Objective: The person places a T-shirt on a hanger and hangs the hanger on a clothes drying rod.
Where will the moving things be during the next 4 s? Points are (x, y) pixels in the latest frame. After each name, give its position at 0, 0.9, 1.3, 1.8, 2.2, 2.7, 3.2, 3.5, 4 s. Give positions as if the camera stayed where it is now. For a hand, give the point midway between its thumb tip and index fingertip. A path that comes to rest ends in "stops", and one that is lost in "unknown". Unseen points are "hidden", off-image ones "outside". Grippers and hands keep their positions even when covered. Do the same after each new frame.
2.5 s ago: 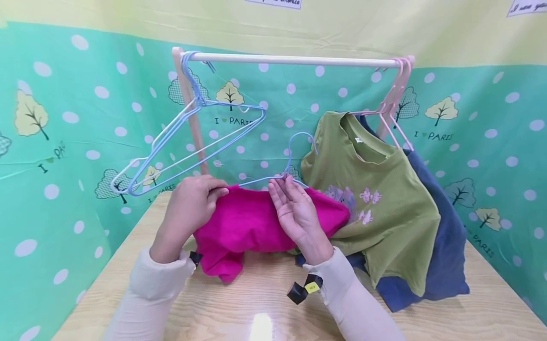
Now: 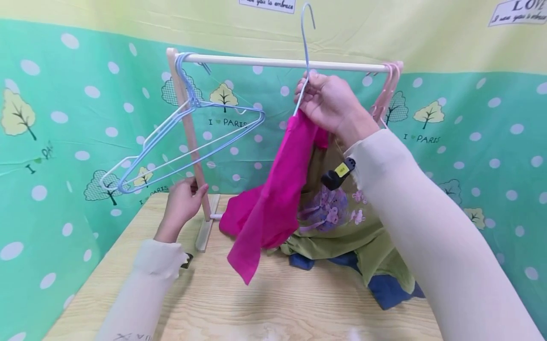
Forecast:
magenta T-shirt: (277, 194) (292, 197) (314, 189) (336, 186) (339, 187) (341, 192) (340, 194) (339, 194) (335, 197)
light blue clothes hanger: (308, 74) (332, 71) (349, 80) (368, 82) (382, 74) (391, 89) (385, 90) stops
right hand: (304, 70) (321, 72) (338, 82) (371, 98) (379, 111) (382, 122) (376, 120) (376, 121) (369, 121)

